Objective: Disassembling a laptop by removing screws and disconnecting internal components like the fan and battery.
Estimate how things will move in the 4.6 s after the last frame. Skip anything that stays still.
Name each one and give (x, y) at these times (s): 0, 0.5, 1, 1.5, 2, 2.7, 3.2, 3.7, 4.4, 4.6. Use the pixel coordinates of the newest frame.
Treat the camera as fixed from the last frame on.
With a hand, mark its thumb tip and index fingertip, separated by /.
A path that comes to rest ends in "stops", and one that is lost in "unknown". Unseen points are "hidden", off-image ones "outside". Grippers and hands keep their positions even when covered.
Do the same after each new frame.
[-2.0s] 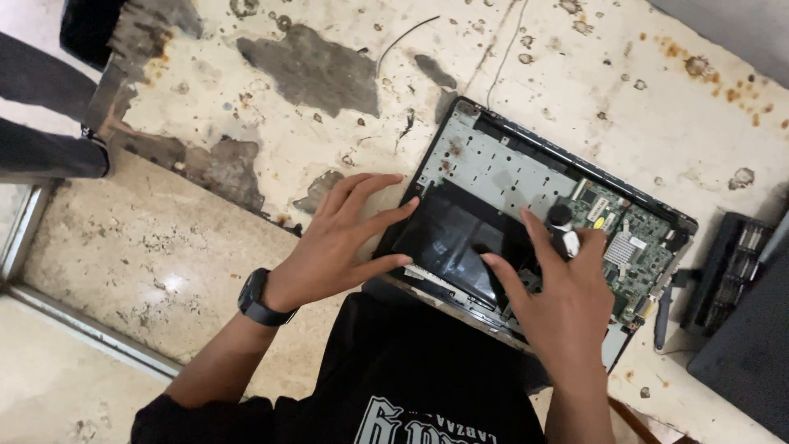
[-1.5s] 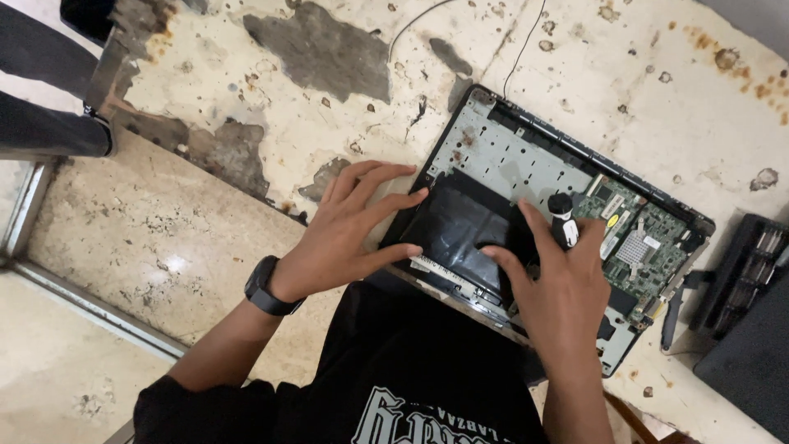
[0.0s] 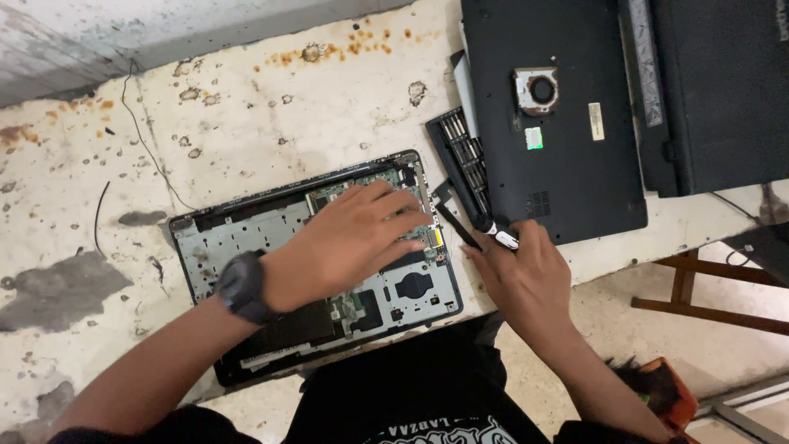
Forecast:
black and white screwdriver: (497, 233) (534, 229) (545, 242) (599, 83) (546, 172) (480, 279) (467, 253) (460, 247) (485, 260) (484, 256)
small laptop cooling fan: (536, 90) (536, 90) (536, 90) (536, 90) (559, 94) (420, 288) (421, 291) (411, 293) (418, 294) (418, 294)
left hand: (418, 251)/(426, 227) (457, 242)/(457, 223) (467, 241)/(462, 225) (353, 436)/(394, 402) outside (377, 324)/(368, 284) (421, 319)/(386, 282) (400, 322)/(381, 279) (419, 319)/(405, 274) (422, 315)/(410, 271)
right hand: (470, 248)/(480, 230) (494, 271)/(511, 208) (514, 256)/(516, 222) (511, 122)/(559, 94) (534, 115)/(557, 95) (410, 328)/(436, 274) (421, 277)/(426, 261) (415, 271)/(417, 260) (429, 273)/(435, 278) (432, 273)/(434, 277)

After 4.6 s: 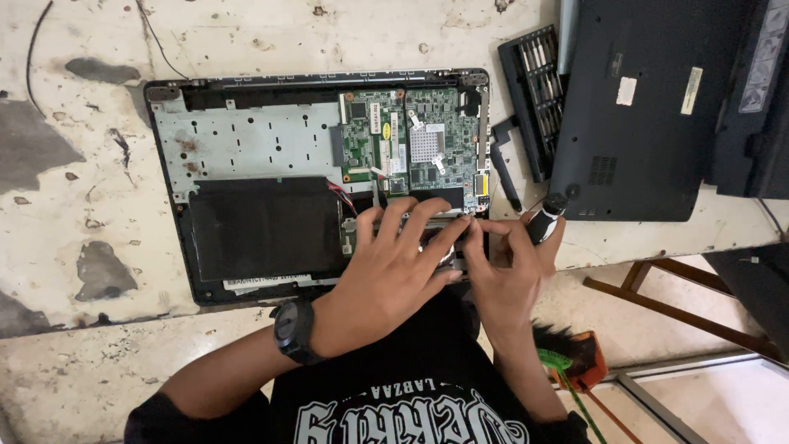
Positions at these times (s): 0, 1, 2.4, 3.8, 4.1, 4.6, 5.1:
black and white screwdriver: (545, 220) (535, 208) (534, 172) (524, 175) (490, 183) (507, 194) (503, 189)
left hand: (458, 271)/(460, 219) (462, 266)/(456, 205) (461, 263)/(453, 201) stops
right hand: (475, 226)/(477, 231) (479, 208)/(476, 204) (474, 206)/(473, 201) (478, 211)/(476, 199) (473, 202)/(477, 190) stops

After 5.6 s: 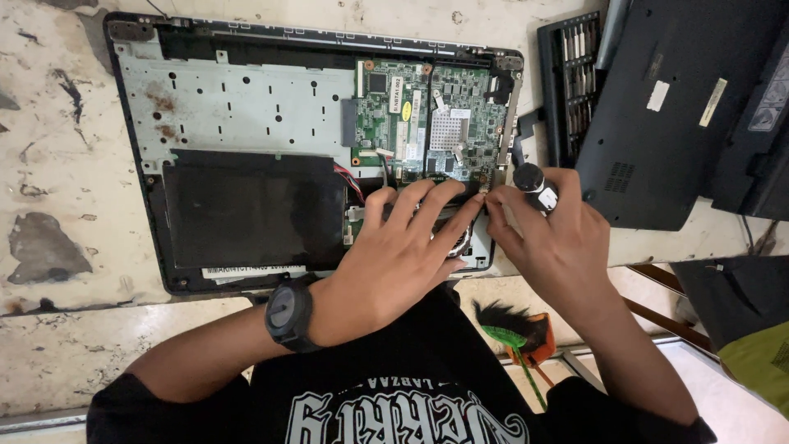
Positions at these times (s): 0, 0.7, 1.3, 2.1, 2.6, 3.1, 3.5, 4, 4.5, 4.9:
black and white screwdriver: (538, 189) (545, 189) (532, 192) (541, 189) (544, 181) (552, 166) (551, 182) (552, 188) (554, 183) (552, 179)
left hand: (461, 261)/(474, 197) (463, 262)/(474, 196) (464, 258)/(474, 198) (469, 264)/(473, 197) (478, 252)/(477, 200) (471, 263)/(476, 200) (468, 254)/(479, 198) stops

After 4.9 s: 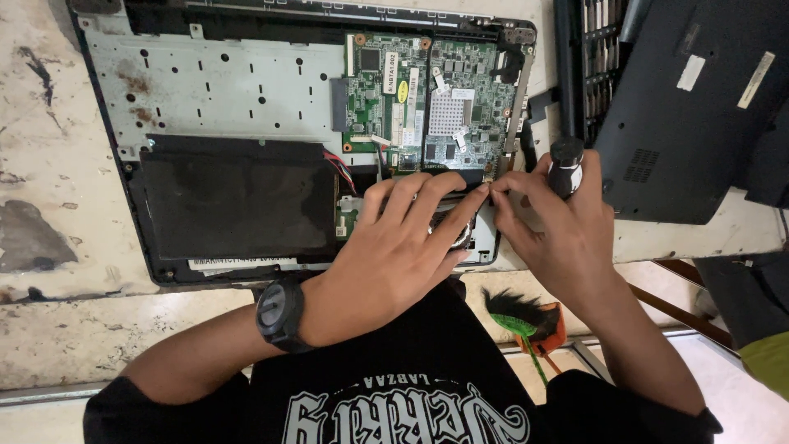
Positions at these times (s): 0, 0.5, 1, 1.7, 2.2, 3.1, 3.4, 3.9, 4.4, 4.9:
black and white screwdriver: (565, 168) (563, 169) (564, 180) (559, 151) (553, 172) (561, 171) (562, 171) (570, 174) (564, 179) (570, 170)

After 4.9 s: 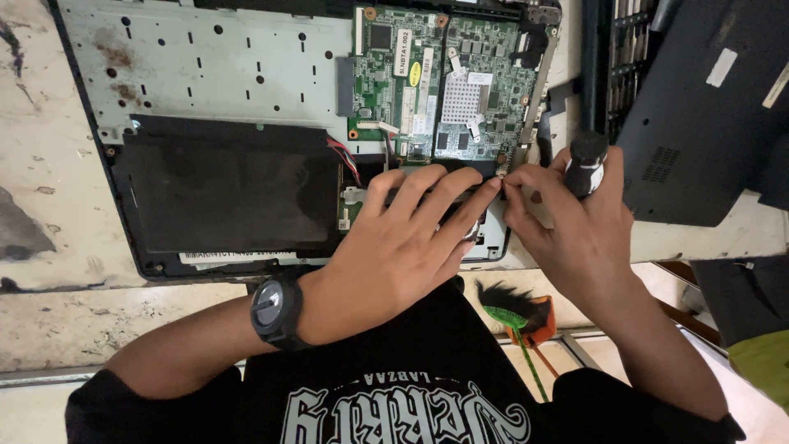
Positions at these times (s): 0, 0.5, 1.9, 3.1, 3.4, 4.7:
black and white screwdriver: (586, 166) (588, 173) (590, 159) (570, 186) (557, 213) (561, 227)
left hand: (473, 237)/(492, 183) (472, 235)/(493, 182) (487, 244)/(496, 180) (501, 177)/(479, 176) (469, 186)/(489, 177) (493, 266)/(503, 171)
right hand: (516, 183)/(514, 182) (517, 184)/(515, 181) (515, 184)/(514, 177) (525, 207)/(513, 179) (521, 215)/(511, 186) (520, 203)/(507, 183)

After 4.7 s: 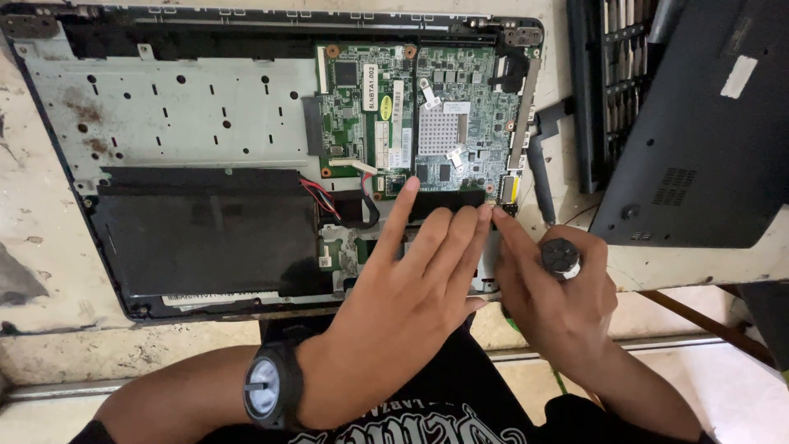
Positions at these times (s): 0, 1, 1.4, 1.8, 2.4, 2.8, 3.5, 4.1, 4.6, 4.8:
black and white screwdriver: (561, 260) (544, 266) (564, 263) (569, 252) (573, 249) (565, 255) (586, 251) (549, 190) (534, 186) (598, 196)
left hand: (487, 304)/(489, 206) (481, 297)/(487, 204) (476, 297)/(487, 207) (479, 299)/(488, 206) (474, 297)/(490, 207) (479, 293)/(490, 206) (475, 296)/(491, 205) (467, 301)/(481, 213) (467, 304)/(478, 223) (462, 333)/(475, 277)
right hand: (517, 233)/(499, 214) (519, 259)/(504, 218) (523, 250)/(505, 220) (528, 245)/(501, 214) (528, 245)/(504, 216) (523, 252)/(503, 218) (528, 250)/(516, 217) (522, 205)/(498, 201) (534, 197)/(496, 198) (523, 226)/(519, 191)

